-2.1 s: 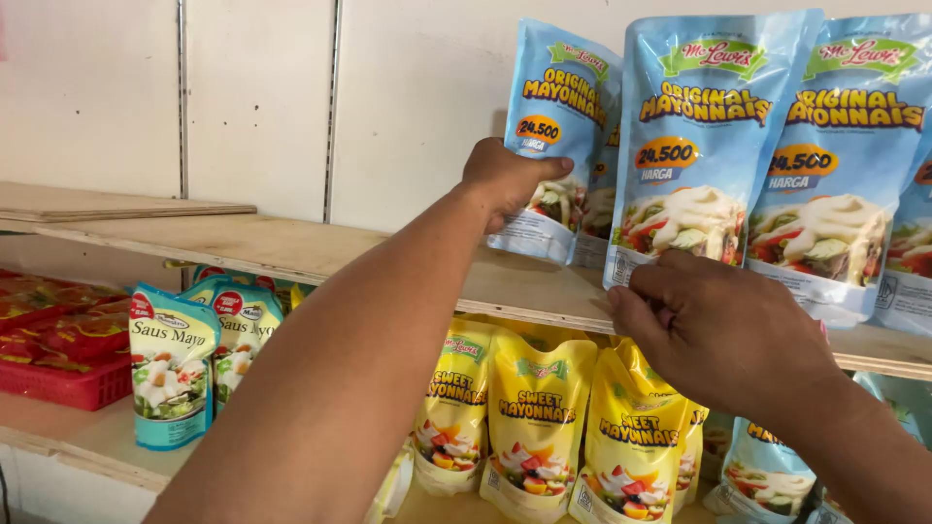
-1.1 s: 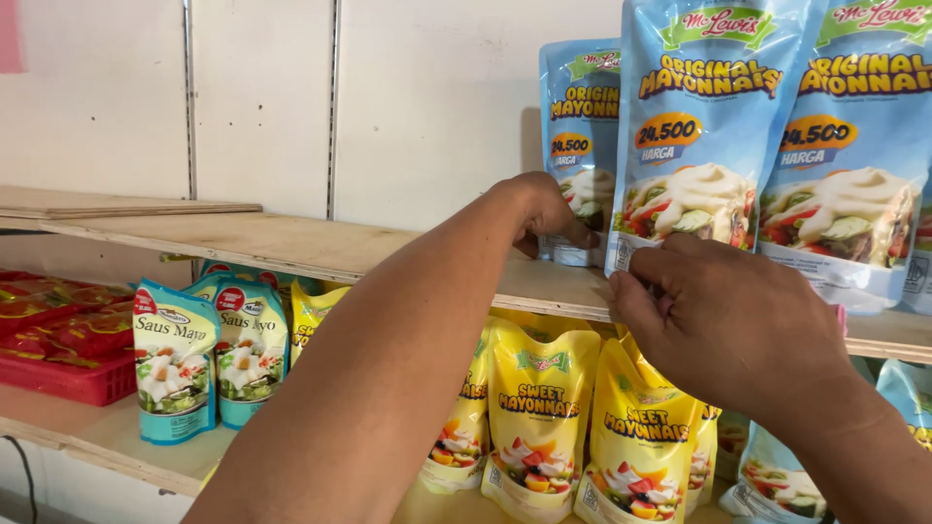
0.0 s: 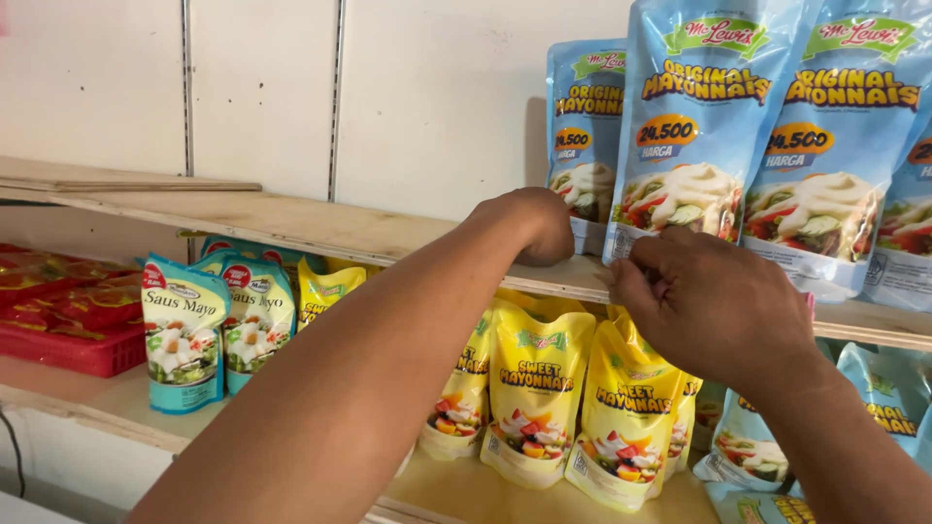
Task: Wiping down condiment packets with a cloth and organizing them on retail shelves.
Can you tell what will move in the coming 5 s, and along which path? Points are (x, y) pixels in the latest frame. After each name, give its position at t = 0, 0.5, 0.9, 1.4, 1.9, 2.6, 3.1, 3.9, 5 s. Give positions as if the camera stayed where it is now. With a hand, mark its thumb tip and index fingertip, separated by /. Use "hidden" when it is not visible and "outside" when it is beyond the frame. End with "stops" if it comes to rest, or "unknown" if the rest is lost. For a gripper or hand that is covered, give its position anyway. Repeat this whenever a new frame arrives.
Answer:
pink cloth: (808, 306) outside outside outside outside outside outside outside outside
left hand: (552, 254)/(546, 249) (504, 486)/(476, 510) outside outside outside outside outside outside outside
right hand: (622, 274)/(640, 280) (538, 448)/(554, 470) outside outside outside outside outside outside outside

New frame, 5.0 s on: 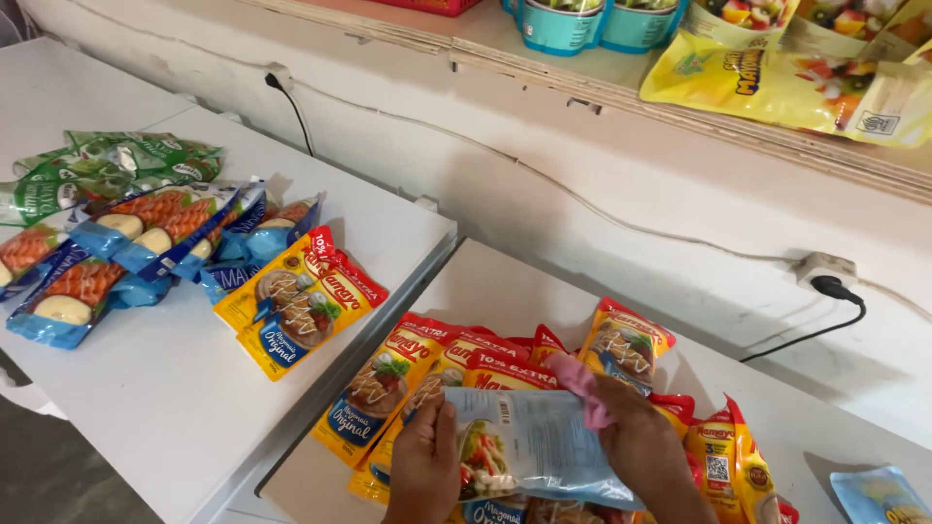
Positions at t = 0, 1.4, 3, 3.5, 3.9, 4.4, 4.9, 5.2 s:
pink cloth: (582, 389) (481, 408) hidden hidden hidden hidden hidden hidden
light blue mayonnaise pouch: (532, 445) (524, 410) (487, 405) (610, 312) outside hidden hidden hidden
left hand: (452, 407)/(464, 407) (435, 423)/(445, 450) unknown
right hand: (602, 413)/(591, 381) (519, 440)/(495, 402) (568, 361)/(557, 360) (657, 224)/(694, 212) outside unknown

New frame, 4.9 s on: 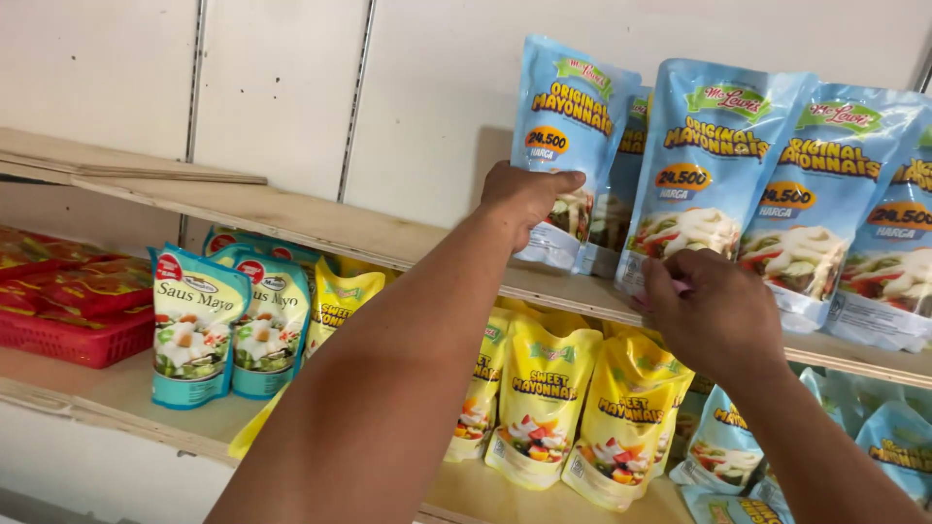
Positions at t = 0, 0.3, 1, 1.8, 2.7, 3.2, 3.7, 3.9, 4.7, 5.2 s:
pink cloth: (679, 287) (668, 283) (680, 290) hidden hidden outside outside outside outside outside
light blue mayonnaise pouch: (568, 153) (585, 168) (606, 172) hidden hidden hidden hidden hidden hidden hidden
left hand: (581, 175)/(557, 176) (604, 187)/(591, 195) (610, 274)/(595, 234) outside unknown
right hand: (651, 269)/(663, 281) (644, 268)/(656, 283) (652, 277)/(665, 290) outside outside outside outside outside outside outside

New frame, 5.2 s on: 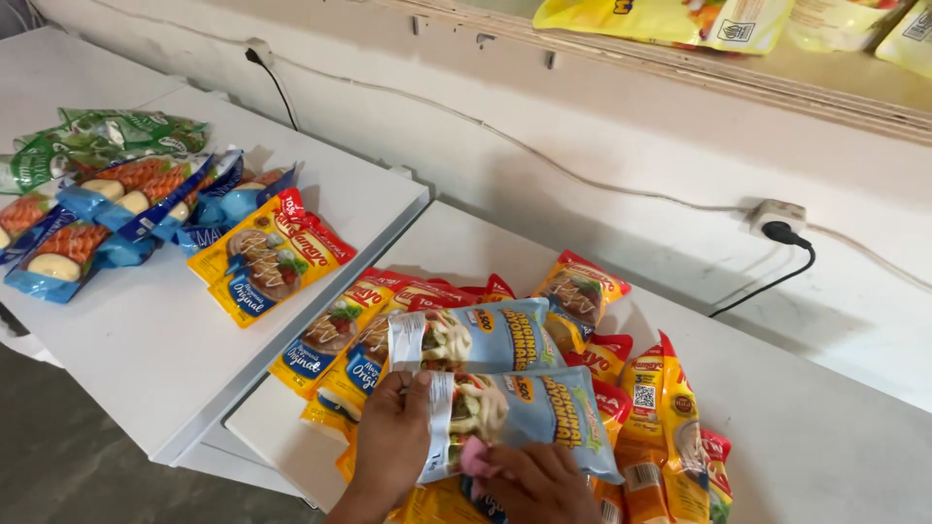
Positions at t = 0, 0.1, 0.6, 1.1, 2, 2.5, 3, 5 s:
pink cloth: (476, 458) (552, 464) hidden hidden hidden (605, 462) (480, 416) hidden
light blue mayonnaise pouch: (517, 422) (507, 417) (504, 422) (511, 422) (490, 430) (501, 429) (526, 404) (594, 365)
left hand: (427, 375)/(432, 397) (426, 376)/(434, 393) (420, 376)/(429, 398) (453, 387)/(468, 396) (421, 395)/(415, 418) (433, 489)/(423, 444) (424, 387)/(433, 410) unknown
right hand: (491, 484)/(495, 476) (549, 492)/(555, 487) (535, 484)/(548, 468) (518, 387)/(514, 375) (541, 417)/(539, 404) (581, 434)/(601, 425) (485, 420)/(483, 380) (653, 320)/(619, 314)

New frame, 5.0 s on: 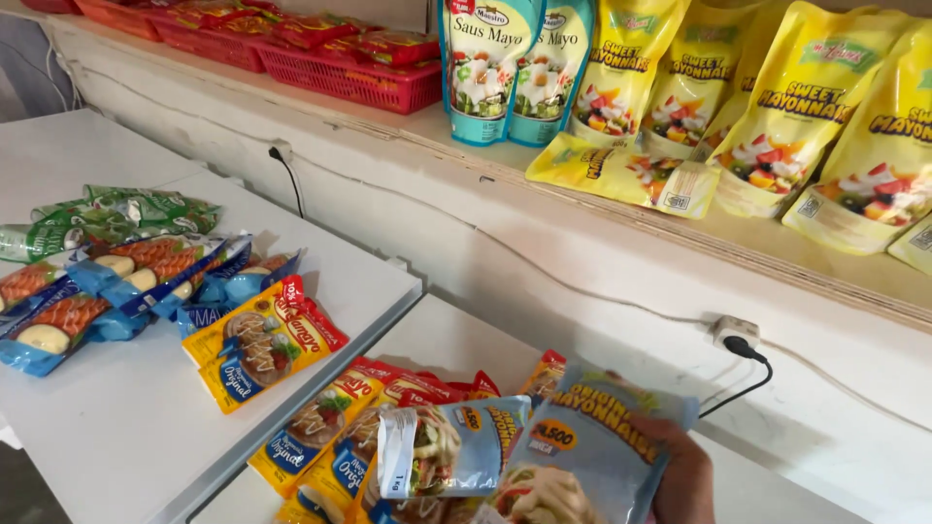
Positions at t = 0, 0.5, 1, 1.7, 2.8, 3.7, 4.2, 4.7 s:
pink cloth: hidden (657, 351) outside hidden outside hidden hidden hidden
light blue mayonnaise pouch: (582, 458) (559, 302) outside outside outside outside outside outside
right hand: (635, 418)/(604, 409) (667, 217)/(620, 270) outside outside outside outside outside outside

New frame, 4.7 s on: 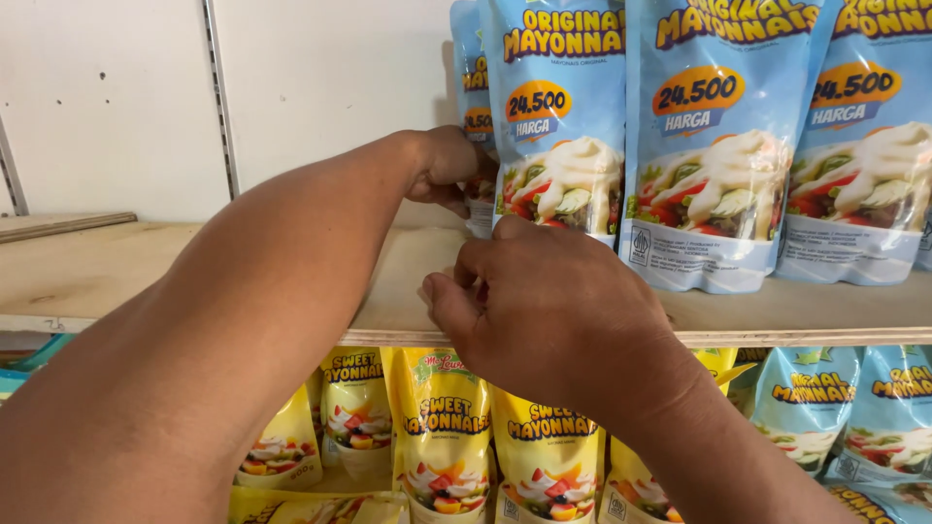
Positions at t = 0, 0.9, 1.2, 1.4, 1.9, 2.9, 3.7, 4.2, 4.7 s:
pink cloth: hidden hidden hidden hidden (443, 425) outside outside outside outside
light blue mayonnaise pouch: (473, 109) (479, 112) (472, 114) (468, 114) (358, 285) hidden hidden hidden hidden
left hand: (493, 185)/(501, 185) (501, 228)/(490, 217) (483, 243)/(462, 233) (469, 236)/(449, 232) outside outside outside outside outside
right hand: (441, 288)/(483, 304) (440, 288)/(475, 295) (430, 285)/(467, 288) (418, 283)/(455, 280) (382, 374)/(392, 381) outside outside outside outside

